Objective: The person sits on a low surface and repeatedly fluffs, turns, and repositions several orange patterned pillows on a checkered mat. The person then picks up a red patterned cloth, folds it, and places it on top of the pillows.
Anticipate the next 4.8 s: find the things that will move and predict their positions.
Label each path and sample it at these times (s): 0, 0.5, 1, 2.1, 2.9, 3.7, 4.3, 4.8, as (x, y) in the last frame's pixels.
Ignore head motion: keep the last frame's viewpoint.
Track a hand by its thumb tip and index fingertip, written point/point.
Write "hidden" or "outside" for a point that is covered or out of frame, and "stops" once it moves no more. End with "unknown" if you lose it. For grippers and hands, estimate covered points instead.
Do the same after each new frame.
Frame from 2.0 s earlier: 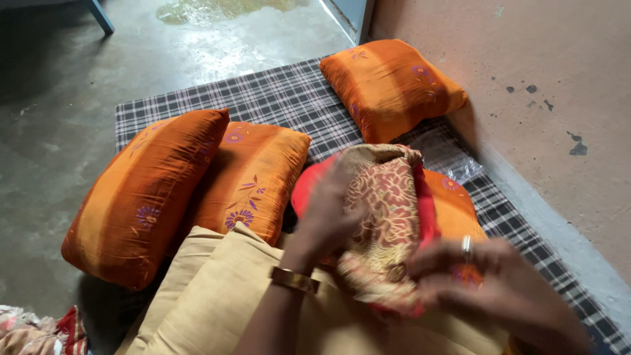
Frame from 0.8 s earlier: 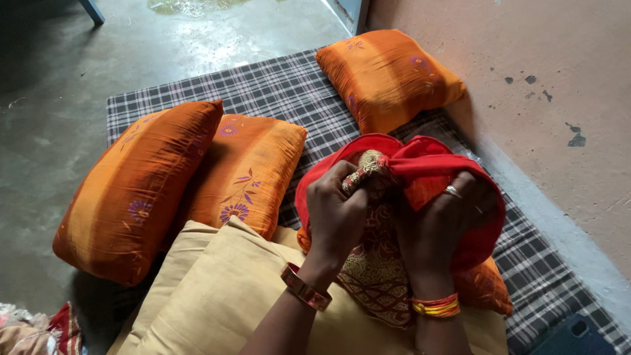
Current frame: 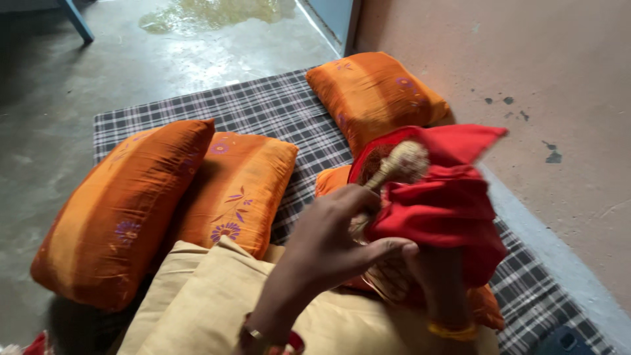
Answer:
red and gold patterned cushion cover: (426, 207) (404, 204) (397, 210) (369, 210) (384, 223) (387, 219) (363, 173) (361, 167)
left hand: (400, 250)/(381, 213) (356, 185)/(352, 180) (330, 202)/(327, 197) (346, 187)/(345, 180) (368, 250)/(369, 212) (374, 207)/(341, 166) (389, 226)/(357, 178) (355, 214)/(343, 187)
right hand: (411, 221)/(412, 204) (405, 233)/(404, 216) (422, 222)/(422, 209) (389, 244)/(369, 241) (446, 204)/(448, 201) (449, 202)/(470, 188) (431, 211)/(451, 174) (361, 217)/(378, 189)

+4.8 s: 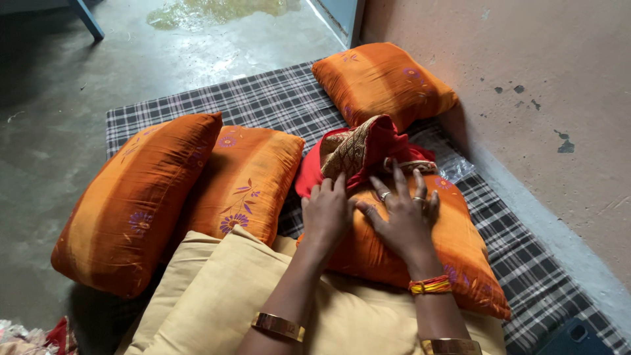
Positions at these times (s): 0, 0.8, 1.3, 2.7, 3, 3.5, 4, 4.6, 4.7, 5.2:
red and gold patterned cushion cover: (360, 156) (371, 166) (384, 174) (400, 221) (394, 222) (395, 138) (376, 153) (389, 148) (374, 151) (374, 151)
orange striped floral pillow: (404, 239) (404, 239) (404, 239) (404, 239) (404, 239) (404, 239) (404, 239) (404, 239) (397, 221) (424, 214)
left hand: (354, 204)/(343, 176) (351, 200)/(354, 162) (308, 166)/(315, 178) (382, 204)/(382, 202) (329, 175)/(311, 170) (305, 135)/(279, 125) (321, 180)/(310, 160) (338, 176)/(321, 159) (333, 183)/(290, 168) (364, 175)/(357, 169)
right hand: (360, 206)/(377, 178) (406, 205)/(400, 195) (518, 208)/(501, 206) (457, 195)/(498, 174) (440, 210)/(459, 176) (501, 116)/(504, 82) (446, 188)/(450, 181) (467, 203)/(486, 197) (460, 201)/(495, 198) (489, 205)/(478, 226)

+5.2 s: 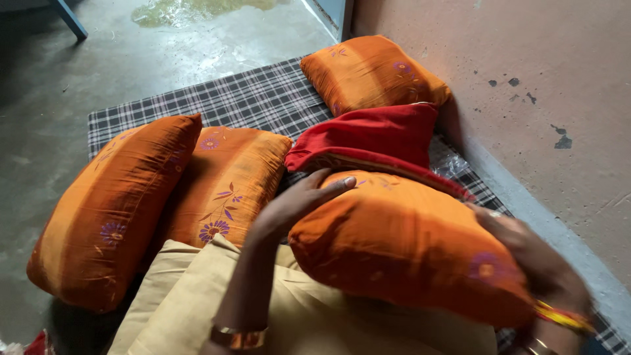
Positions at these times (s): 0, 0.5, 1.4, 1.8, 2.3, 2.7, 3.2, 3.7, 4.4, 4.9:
orange striped floral pillow: (404, 245) (404, 234) (382, 262) (354, 260) (366, 254) stops
left hand: (351, 182)/(346, 174) (321, 219)/(334, 185) (297, 207)/(283, 194) (311, 187)/(291, 175) (400, 257)/(382, 216) (391, 264)/(372, 211) (401, 225)/(406, 171) (401, 221)/(405, 215) (408, 225)/(407, 220) (404, 227)/(399, 224)
right hand: (483, 208)/(472, 229) (483, 238)/(494, 195) (402, 225)/(402, 221) (430, 238)/(451, 264) (425, 211)/(433, 204) (427, 216)/(428, 215) (428, 193)/(426, 187) (431, 197)/(425, 192) stops

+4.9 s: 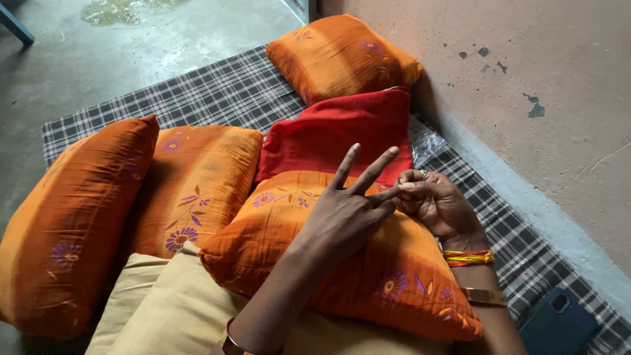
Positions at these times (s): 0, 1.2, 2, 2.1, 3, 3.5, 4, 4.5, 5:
red and gold patterned cushion cover: (337, 134) (337, 134) (337, 134) (337, 134) (358, 123) (349, 139) (350, 142) (353, 142) (365, 153)
orange striped floral pillow: (343, 252) (343, 252) (343, 252) (342, 252) (307, 202) (326, 229) (331, 233) (314, 220) (339, 246)
left hand: (379, 218)/(375, 215) (383, 215)/(378, 214) (390, 219)/(372, 184) (399, 242)/(382, 185) (390, 191)/(362, 164) (425, 275)/(424, 232) (434, 268)/(437, 242) (374, 212)/(381, 190) (443, 296)/(437, 231)
right hand: (411, 184)/(404, 182) (413, 182)/(426, 168) (407, 201)/(409, 192) (412, 195)/(415, 194) (415, 191)/(416, 189) (421, 181)/(423, 179) (428, 175)/(428, 174) (423, 196)/(421, 189) (444, 174)/(431, 188)

